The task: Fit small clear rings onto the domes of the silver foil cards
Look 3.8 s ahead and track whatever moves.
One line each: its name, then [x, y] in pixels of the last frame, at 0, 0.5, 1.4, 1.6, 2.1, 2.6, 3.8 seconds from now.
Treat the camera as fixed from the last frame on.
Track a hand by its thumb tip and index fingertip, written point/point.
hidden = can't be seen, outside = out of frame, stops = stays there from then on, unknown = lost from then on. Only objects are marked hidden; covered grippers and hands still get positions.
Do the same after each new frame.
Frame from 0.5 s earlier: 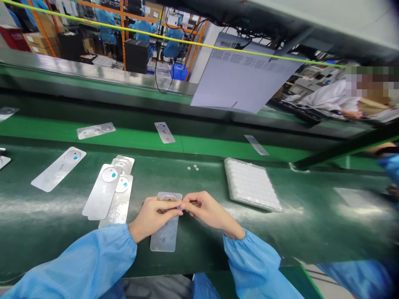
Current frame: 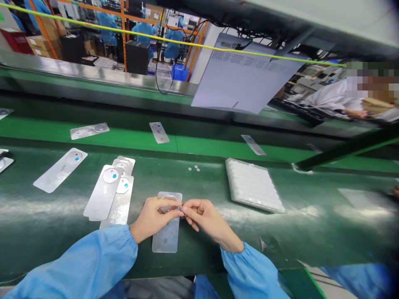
silver foil card with dome: [167, 224] [169, 223] [170, 224] [169, 225] [171, 224] [171, 223] [165, 125]
silver foil card with dome: [159, 132] [159, 132] [159, 132] [159, 132] [159, 132] [159, 132] [138, 118]
left hand: [183, 212]/[184, 208] [181, 207]/[181, 211] [180, 210]/[184, 204] [180, 211]/[184, 203] [176, 213]/[182, 195] [178, 208]/[161, 176] [144, 127]/[140, 126]
right hand: [179, 210]/[182, 218] [182, 207]/[182, 211] [181, 206]/[181, 214] [181, 208]/[180, 215] [180, 205]/[179, 211] [174, 204]/[184, 212] [183, 193]/[172, 198]

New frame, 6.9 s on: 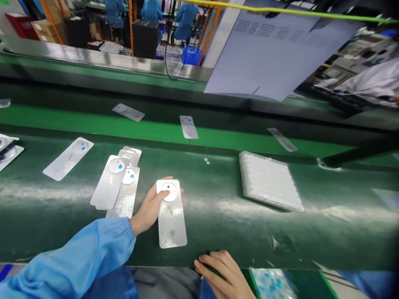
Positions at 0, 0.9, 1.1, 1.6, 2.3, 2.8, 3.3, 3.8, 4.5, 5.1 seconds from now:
silver foil card with dome: [171, 213] [171, 224] [171, 223] [170, 224] [170, 221] [189, 161] [125, 119] stops
silver foil card with dome: [189, 127] [189, 127] [189, 127] [189, 127] [189, 127] [189, 127] [151, 112] [189, 217] [166, 218] [170, 220]
small clear ring: hidden [188, 214] [186, 212] [182, 205] [181, 204] hidden hidden hidden hidden hidden
left hand: [173, 191]/[171, 179] [188, 216]/[191, 213] [188, 213]/[189, 211] [187, 220]/[170, 175] [181, 203]/[172, 178] [165, 156]/[161, 143] [171, 130]/[167, 124] [179, 188]/[173, 171] [172, 191]/[178, 179] [172, 190]/[180, 181]
right hand: [206, 278]/[193, 267] [188, 214]/[189, 224] [186, 216]/[188, 224] [180, 206]/[182, 215] [180, 201]/[189, 209] [189, 153]/[195, 169] [179, 181]/[175, 184] [171, 204]/[174, 214] [178, 194]/[169, 187] unknown

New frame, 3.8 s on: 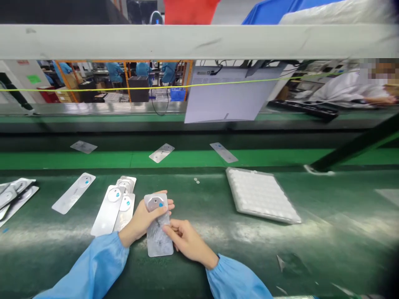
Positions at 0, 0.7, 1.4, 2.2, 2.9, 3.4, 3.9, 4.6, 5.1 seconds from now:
silver foil card with dome: [158, 225] [157, 235] [161, 237] [159, 242] [161, 243] [166, 246] [171, 246] [164, 242] [166, 245]
left hand: [168, 209]/[164, 194] [164, 213]/[170, 202] [163, 212]/[172, 204] [169, 219]/[173, 217] [164, 215]/[174, 212] [166, 215]/[173, 206] [168, 217]/[174, 206] [169, 213]/[169, 204] [168, 215]/[169, 204]
right hand: [162, 226]/[168, 237] [169, 216]/[161, 210] unknown

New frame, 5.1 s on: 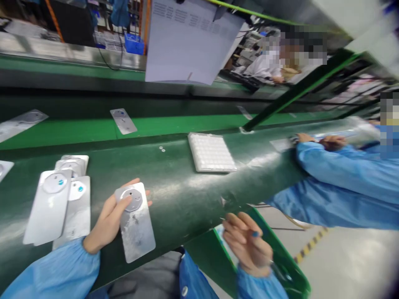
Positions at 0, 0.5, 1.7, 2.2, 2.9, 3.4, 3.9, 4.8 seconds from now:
silver foil card with dome: [135, 222] [138, 221] [254, 176] [247, 173] stops
silver foil card with dome: [123, 120] [123, 120] [123, 120] [85, 111] [141, 206] [115, 225] [116, 227] [124, 226]
left hand: [133, 194]/[134, 181] [132, 194]/[136, 180] [265, 162]/[248, 150] [110, 121]/[84, 107] [147, 192]/[149, 190] [134, 194]/[136, 195] [128, 193]/[137, 197] [131, 192]/[141, 192]
right hand: [252, 233]/[251, 232] [244, 236]/[246, 236] [246, 237]/[244, 242] unknown

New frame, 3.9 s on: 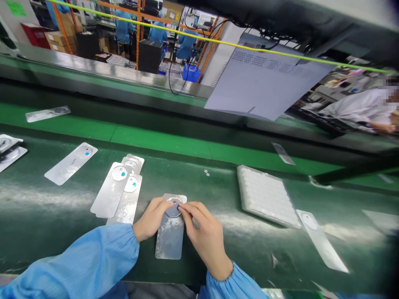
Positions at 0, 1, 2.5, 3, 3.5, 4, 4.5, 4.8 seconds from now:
silver foil card with dome: [171, 227] [183, 230] hidden [178, 245] stops
small clear ring: [208, 174] [208, 174] [201, 248] [193, 228] stops
right hand: [184, 210]/[178, 207] [306, 284]/[301, 277] [204, 243]/[198, 252] [197, 226]/[192, 235] [196, 228]/[192, 235] [194, 228]/[191, 232] [196, 224]/[193, 241] [196, 224]/[194, 238]

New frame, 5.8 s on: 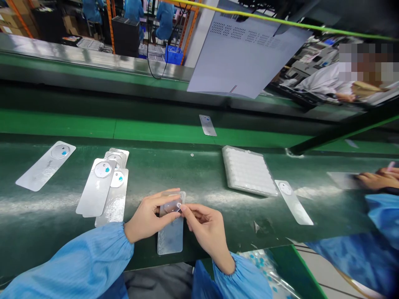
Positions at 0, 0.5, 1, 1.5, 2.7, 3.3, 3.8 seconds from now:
silver foil card with dome: [171, 223] [172, 225] [166, 222] [168, 223] [167, 230] [168, 222] [173, 207]
left hand: [179, 215]/[182, 199] [177, 213]/[181, 197] [176, 203]/[166, 176] [176, 207]/[172, 182] [177, 214]/[180, 203] [177, 202]/[171, 188] [176, 183]/[170, 166]
right hand: [180, 207]/[177, 211] [178, 206]/[184, 216] [176, 205]/[179, 212] [173, 207]/[181, 214] [172, 215]/[186, 219] [177, 203]/[176, 211] [179, 197]/[179, 190]

